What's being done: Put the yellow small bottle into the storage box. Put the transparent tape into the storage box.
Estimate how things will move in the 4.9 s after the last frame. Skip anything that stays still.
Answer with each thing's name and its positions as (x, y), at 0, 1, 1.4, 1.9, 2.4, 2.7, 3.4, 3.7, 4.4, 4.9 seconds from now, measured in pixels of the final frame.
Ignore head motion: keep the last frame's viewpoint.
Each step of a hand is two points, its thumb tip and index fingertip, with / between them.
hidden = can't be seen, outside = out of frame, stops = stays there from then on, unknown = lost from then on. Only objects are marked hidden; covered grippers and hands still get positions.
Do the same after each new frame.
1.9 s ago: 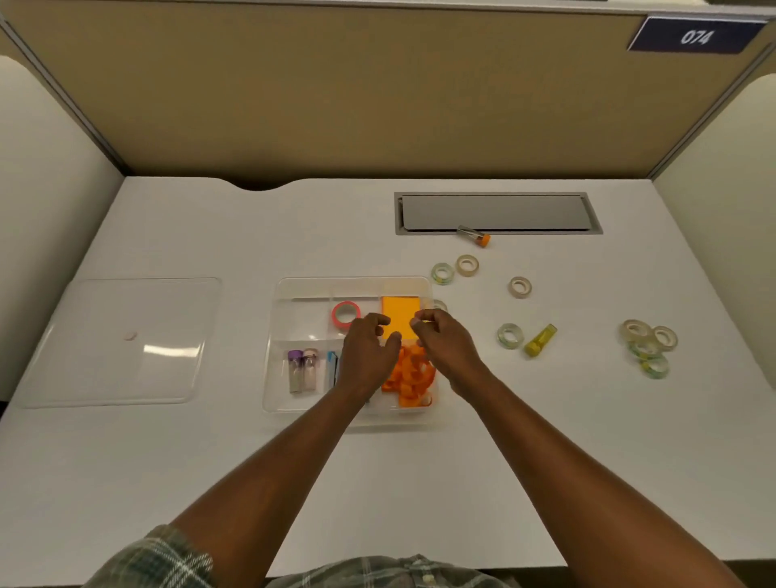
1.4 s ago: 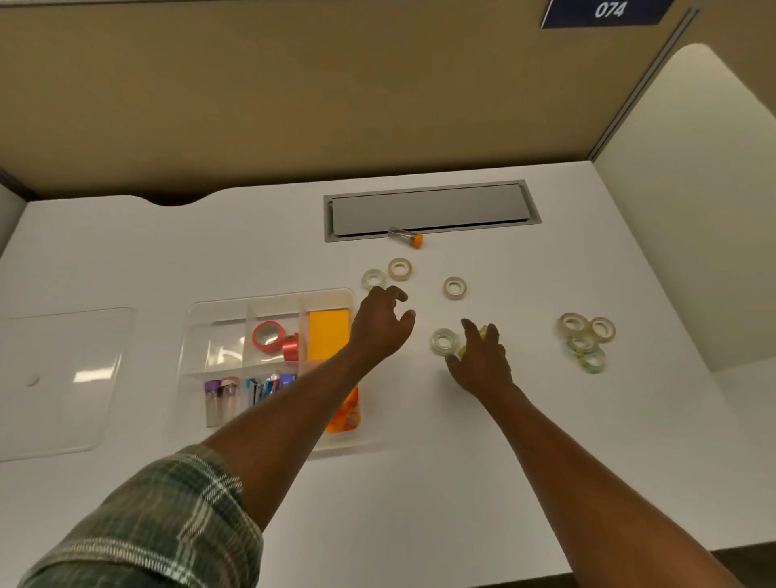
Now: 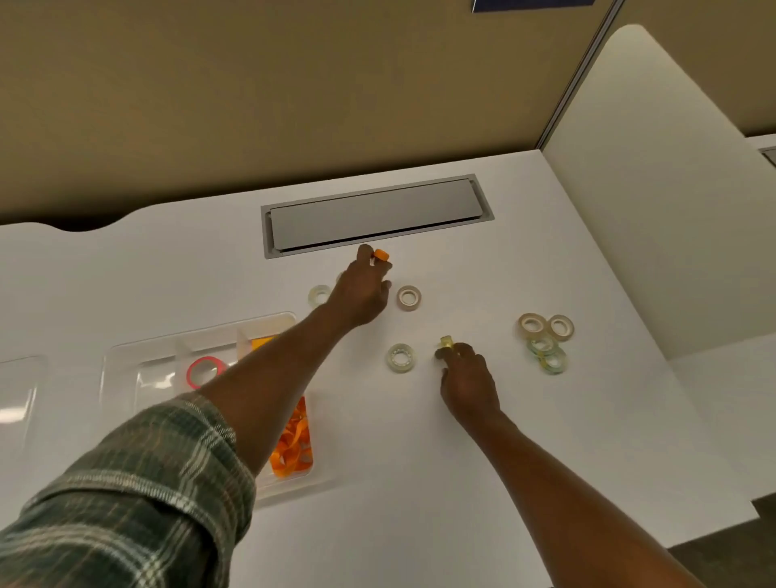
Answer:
small bottle with orange cap: (377, 255) (114, 456) (121, 466) (130, 478) stops
small yellow bottle: (446, 344) (162, 435) (173, 469) stops
greenish clear tape roll: (400, 358) (400, 358) (400, 358) (400, 358) (363, 373) (335, 384) (273, 436) (218, 442) (136, 397) (150, 388)
tan clear tape roll: (313, 346) (313, 346) (313, 346) (313, 346) (313, 346) (313, 346) (316, 345) (343, 352) (170, 382) (152, 399)
left hand: (385, 284)/(385, 267) (102, 463)/(106, 431) (133, 484)/(134, 447) (202, 439)/(193, 415) (326, 425)/(317, 403) (320, 385)/(330, 389) (243, 421)/(284, 425) (186, 439)/(234, 441) (93, 400)/(120, 403) (76, 390)/(121, 393)
right hand: (449, 372)/(440, 350) (138, 443)/(150, 413) (136, 467)/(143, 442) (231, 389)/(239, 373) (394, 377)/(390, 350) (325, 391)/(333, 384) (327, 364)/(318, 342) (343, 358)/(350, 353) (152, 384)/(146, 388) (146, 383)/(150, 386)

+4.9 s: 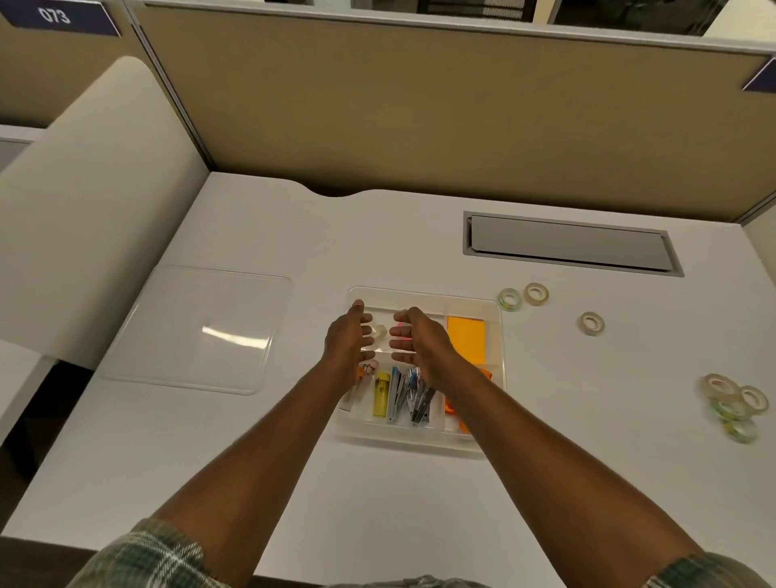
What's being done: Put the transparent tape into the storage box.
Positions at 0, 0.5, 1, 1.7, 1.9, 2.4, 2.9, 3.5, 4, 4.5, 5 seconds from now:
tan clear tape roll: (376, 334) (358, 342) (358, 342) (358, 342) (358, 342) (358, 342) (358, 342) (358, 342) hidden hidden hidden
greenish clear tape roll: (740, 429) (740, 429) (740, 429) (723, 423) (668, 417) (633, 418) (589, 403) (418, 353) (368, 326) (374, 339) (374, 337)
greenish clear tape roll: (729, 407) (729, 407) (729, 407) (729, 407) (729, 407) (720, 415) (631, 394) (456, 341) (389, 314) stops
left hand: (358, 306)/(373, 320) (463, 322)/(472, 330) (594, 362)/(594, 376) (667, 401)/(660, 420) (673, 391)/(675, 414) (647, 397)/(654, 417) (590, 385)/(603, 397) (417, 341)/(419, 342) (374, 331)/(359, 309) (358, 341)/(351, 334) (363, 340)/(363, 326)
right hand: (403, 317)/(393, 322) (494, 331)/(482, 334) (661, 391)/(663, 388) (718, 421)/(748, 409) (684, 419)/(689, 402) (716, 434)/(729, 419) (656, 393)/(641, 393) (468, 334)/(453, 337) (399, 309)/(391, 310) (416, 332)/(413, 330) (428, 333)/(421, 335)

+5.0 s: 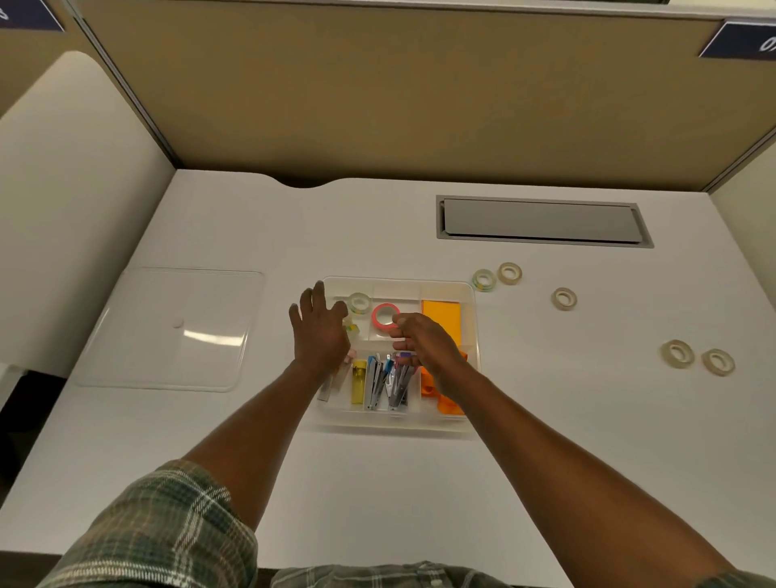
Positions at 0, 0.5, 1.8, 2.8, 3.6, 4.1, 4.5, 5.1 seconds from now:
tan clear tape roll: (677, 354) (677, 354) (677, 354) (612, 367) (517, 363) (343, 326) (331, 311) (334, 320)
tan clear tape roll: (718, 361) (718, 361) (718, 361) (718, 361) (604, 344) (432, 321) (361, 304) (361, 301)
left hand: (337, 330)/(337, 315) (356, 336)/(351, 330) (516, 335)/(504, 311) (655, 380)/(645, 354) (561, 359)/(532, 361) (364, 339)/(347, 314) (344, 324)/(328, 293) (401, 313)/(389, 287)
right hand: (399, 318)/(394, 321) (448, 324)/(436, 327) (598, 351)/(603, 336) (657, 353)/(644, 362) (616, 334)/(611, 334) (441, 313)/(428, 312) (372, 294)/(374, 290) (450, 300)/(442, 294)

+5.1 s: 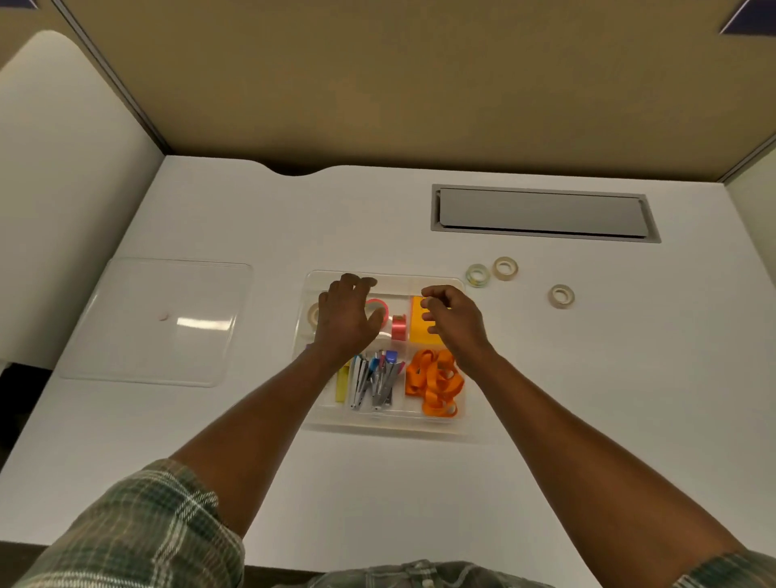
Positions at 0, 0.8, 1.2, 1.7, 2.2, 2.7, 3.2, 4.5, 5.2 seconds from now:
greenish clear tape roll: (477, 275) (479, 270) (445, 278) (394, 290) (340, 302) (330, 290) stops
tan clear tape roll: (561, 296) (561, 296) (557, 325) (530, 328) (386, 290) (342, 319) (344, 325) hidden hidden
tan clear tape roll: (504, 268) (504, 268) (504, 268) (504, 268) (504, 268) (504, 268) (504, 268) (339, 309) (340, 317)
left hand: (387, 310)/(376, 283) (508, 313)/(492, 287) (513, 324)/(506, 313) (516, 319)/(522, 312) (333, 306)/(336, 294) (324, 296)/(324, 279) (330, 318)/(310, 292) (330, 331)/(303, 300) (285, 328)/(263, 313)
right hand: (437, 299)/(429, 292) (552, 337)/(553, 313) (565, 340)/(553, 331) (541, 325)/(546, 312) (396, 288)/(393, 280) (347, 310)/(349, 302) (440, 271)/(445, 265) (337, 324)/(344, 309) (412, 331)/(434, 301)

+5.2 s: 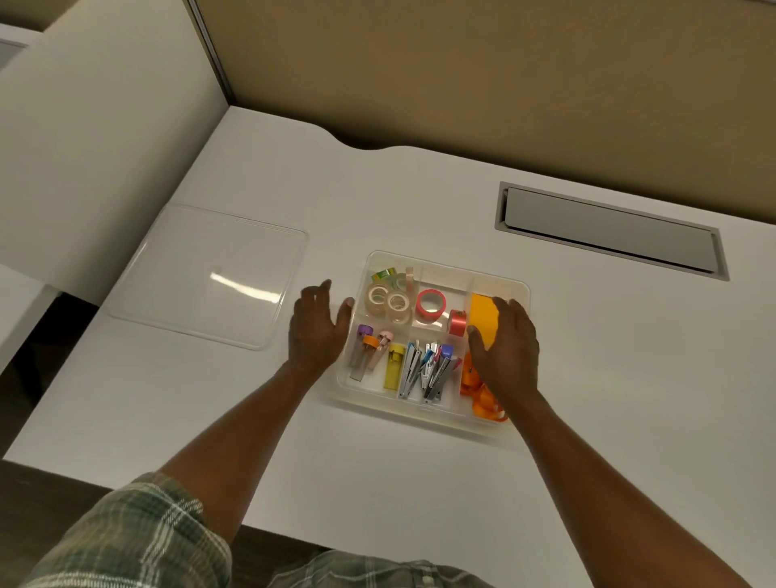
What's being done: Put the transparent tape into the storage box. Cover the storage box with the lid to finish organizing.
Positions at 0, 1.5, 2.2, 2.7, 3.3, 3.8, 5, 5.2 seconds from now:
clear plastic lid: (212, 274) (452, 114) (449, 327) (435, 338) stops
left hand: (343, 305)/(320, 285) (406, 196)/(394, 196) (366, 344)/(367, 326) (342, 357)/(342, 333) (369, 331)/(345, 298) (406, 303)/(384, 257) (414, 365)/(398, 311) (415, 379)/(397, 319)
right hand: (474, 329)/(500, 303) (542, 307)/(564, 301) (554, 384)/(548, 373) (534, 403)/(531, 379) (518, 383)/(540, 359) (486, 326)/(518, 296) (468, 365)/(504, 327) (466, 373)/(503, 334)

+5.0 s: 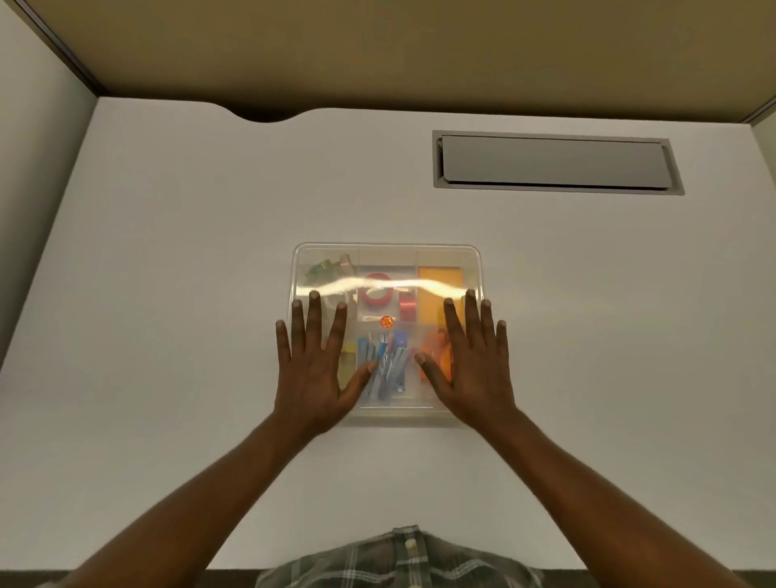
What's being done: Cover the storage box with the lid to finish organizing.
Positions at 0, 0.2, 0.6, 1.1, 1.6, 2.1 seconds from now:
clear plastic lid: (387, 324) (388, 323) (389, 322) (386, 323) (285, 309) (243, 312)
clear compartment storage box: (387, 332) (387, 332) (387, 332) (387, 330) (292, 318) (252, 319)
left hand: (366, 363)/(337, 308) (370, 377)/(338, 317) (384, 295)/(353, 241) (362, 338)/(320, 287) (253, 353)/(210, 301) (221, 349)/(181, 306)
right hand: (423, 351)/(455, 300) (423, 360)/(456, 308) (421, 361)/(456, 309) (441, 343)/(490, 312) (333, 353)/(392, 296) (316, 348)/(358, 287)

